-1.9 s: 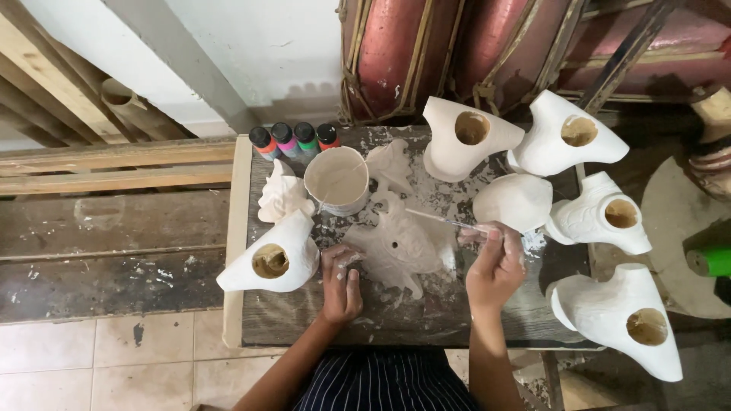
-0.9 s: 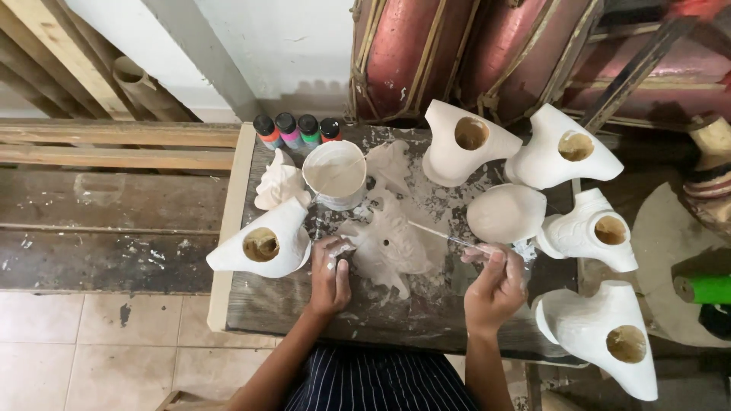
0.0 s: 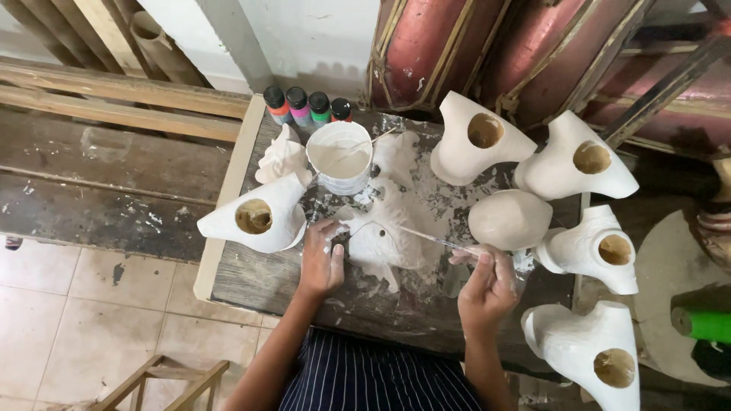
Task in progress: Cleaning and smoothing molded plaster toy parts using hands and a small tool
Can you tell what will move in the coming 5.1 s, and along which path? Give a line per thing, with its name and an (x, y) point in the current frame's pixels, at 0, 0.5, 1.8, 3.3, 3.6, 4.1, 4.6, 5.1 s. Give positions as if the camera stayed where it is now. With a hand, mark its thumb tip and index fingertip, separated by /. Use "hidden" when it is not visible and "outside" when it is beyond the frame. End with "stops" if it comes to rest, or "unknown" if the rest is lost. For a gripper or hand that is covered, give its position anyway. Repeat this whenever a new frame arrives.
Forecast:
thin paintbrush: (440, 241) (445, 254) (447, 274) (420, 281) (421, 245) (338, 157) (347, 156) (412, 248)
left hand: (337, 245)/(343, 227) (339, 246)/(342, 227) (381, 289)/(358, 226) (379, 288)/(352, 219) (380, 293)/(345, 223) (370, 290)/(335, 226) (371, 284)/(332, 226) (370, 284)/(333, 213)
right hand: (488, 253)/(472, 248) (491, 269)/(477, 263) (497, 299)/(498, 288) (456, 296)/(445, 285) (474, 266)/(458, 256) (338, 151)/(345, 151) (353, 148)/(350, 146) (469, 238)/(452, 244)

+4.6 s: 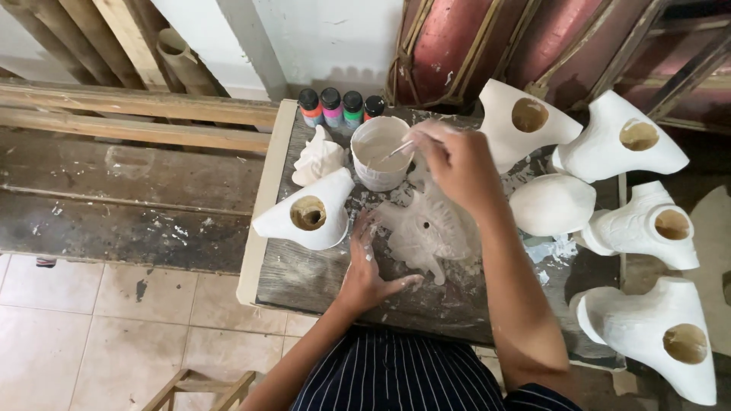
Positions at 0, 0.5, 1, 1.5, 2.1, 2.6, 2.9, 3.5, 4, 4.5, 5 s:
thin paintbrush: (402, 147) (467, 236) (455, 238) (450, 242) (454, 243) (453, 241) (444, 253) (453, 234) (460, 233) (452, 225) (446, 236)
left hand: (421, 277)/(380, 221) (421, 277)/(381, 208) (420, 275)/(381, 208) (420, 276)/(382, 209) (422, 278)/(382, 208) (424, 278)/(382, 206) (421, 282)/(380, 205) (421, 283)/(376, 200) stops
right hand: (409, 139)/(404, 138) (529, 221)/(509, 229) (492, 229)/(477, 235) (485, 233)/(472, 238) (484, 236)/(470, 241) (480, 240)/(471, 242) (468, 241)/(458, 249) (489, 231)/(473, 237) (494, 230)/(480, 235) (484, 224)/(472, 228) (472, 222)/(461, 232)

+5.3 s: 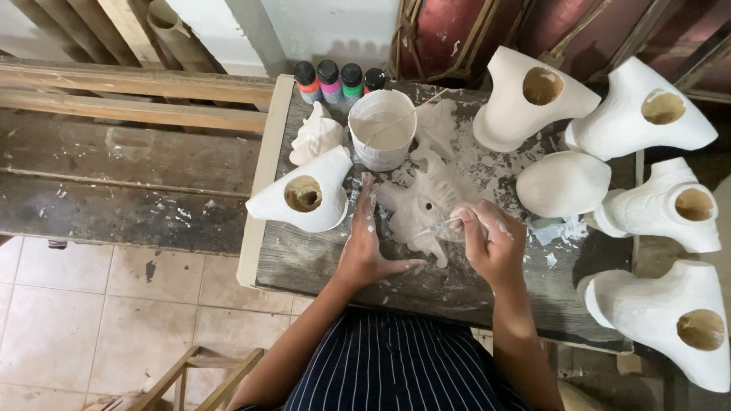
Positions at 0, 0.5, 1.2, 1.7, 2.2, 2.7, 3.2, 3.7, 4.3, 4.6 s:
thin paintbrush: (441, 226) (441, 214) (394, 120) (383, 114) (458, 193) (434, 180) (445, 179) (438, 173) stops
right hand: (469, 209)/(458, 215) (457, 212)/(449, 216) (412, 105)/(405, 109) (388, 113)/(388, 107) (524, 183)/(504, 184) (467, 171)/(460, 173) (473, 169)/(463, 174) (474, 160)/(465, 164) (466, 158)/(458, 167) (462, 157)/(453, 161)

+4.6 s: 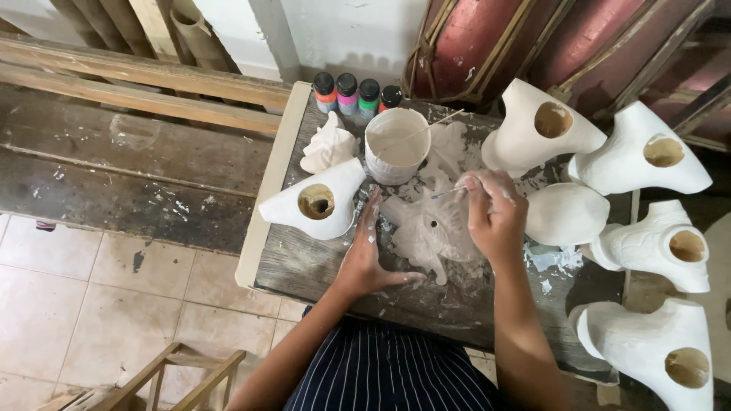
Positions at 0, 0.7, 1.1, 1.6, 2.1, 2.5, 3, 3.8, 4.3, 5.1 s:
thin paintbrush: (448, 192) (455, 186) (434, 191) (427, 200) (409, 212) (419, 206) (424, 204) (419, 200) (430, 197) (393, 146)
right hand: (471, 179)/(461, 182) (479, 172)/(467, 181) (462, 177)/(457, 183) (444, 192)/(438, 199) (422, 204)/(417, 211) (432, 198)/(429, 207) (435, 195)/(431, 201) (435, 193)/(428, 198) (446, 189)/(445, 197) (395, 144)/(402, 143)

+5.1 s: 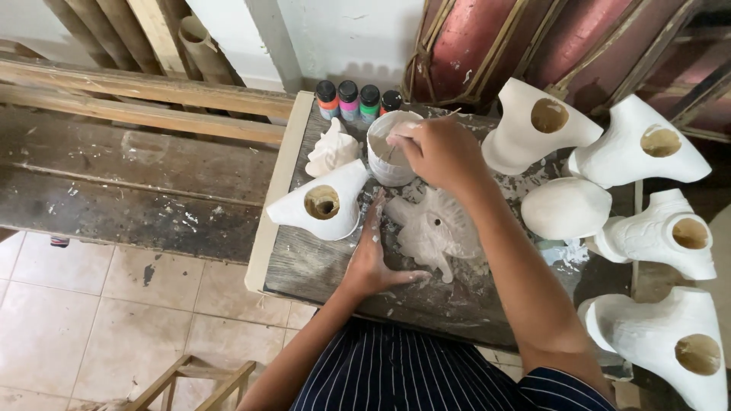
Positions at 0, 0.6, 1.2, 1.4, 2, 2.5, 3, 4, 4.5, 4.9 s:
thin paintbrush: (394, 146) (510, 228) (499, 236) (505, 235) (499, 233) (505, 225) (496, 211) (487, 216) (499, 216) (477, 225)
right hand: (396, 144)/(403, 143) (580, 244)/(559, 240) (557, 251)/(536, 249) (565, 257)/(542, 250) (556, 250)/(536, 244) (560, 243)/(539, 237) (549, 228)/(531, 221) (542, 229)/(523, 227) (552, 233)/(532, 228) (524, 236)/(508, 232)

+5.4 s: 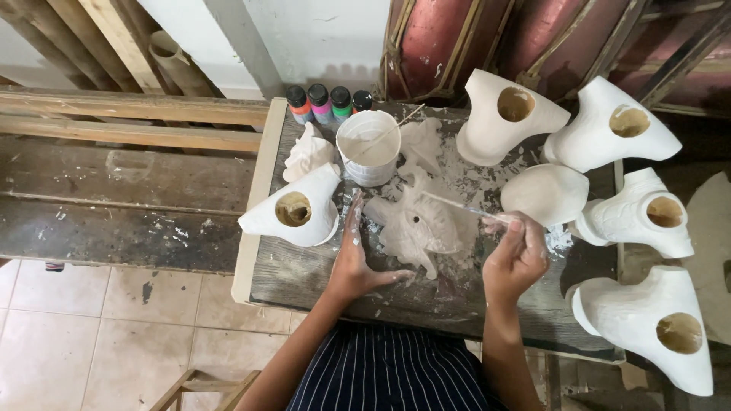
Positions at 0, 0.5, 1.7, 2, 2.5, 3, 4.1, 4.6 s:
thin paintbrush: (468, 208) (477, 208) (488, 221) (490, 223) (478, 232) (485, 226) (492, 241) (490, 245)
right hand: (518, 222)/(502, 213) (529, 219)/(512, 214) (545, 239)/(524, 235) (548, 242)/(526, 237) (535, 242)/(513, 242) (546, 239)/(522, 236) (550, 254)/(530, 249) (550, 263)/(530, 260)

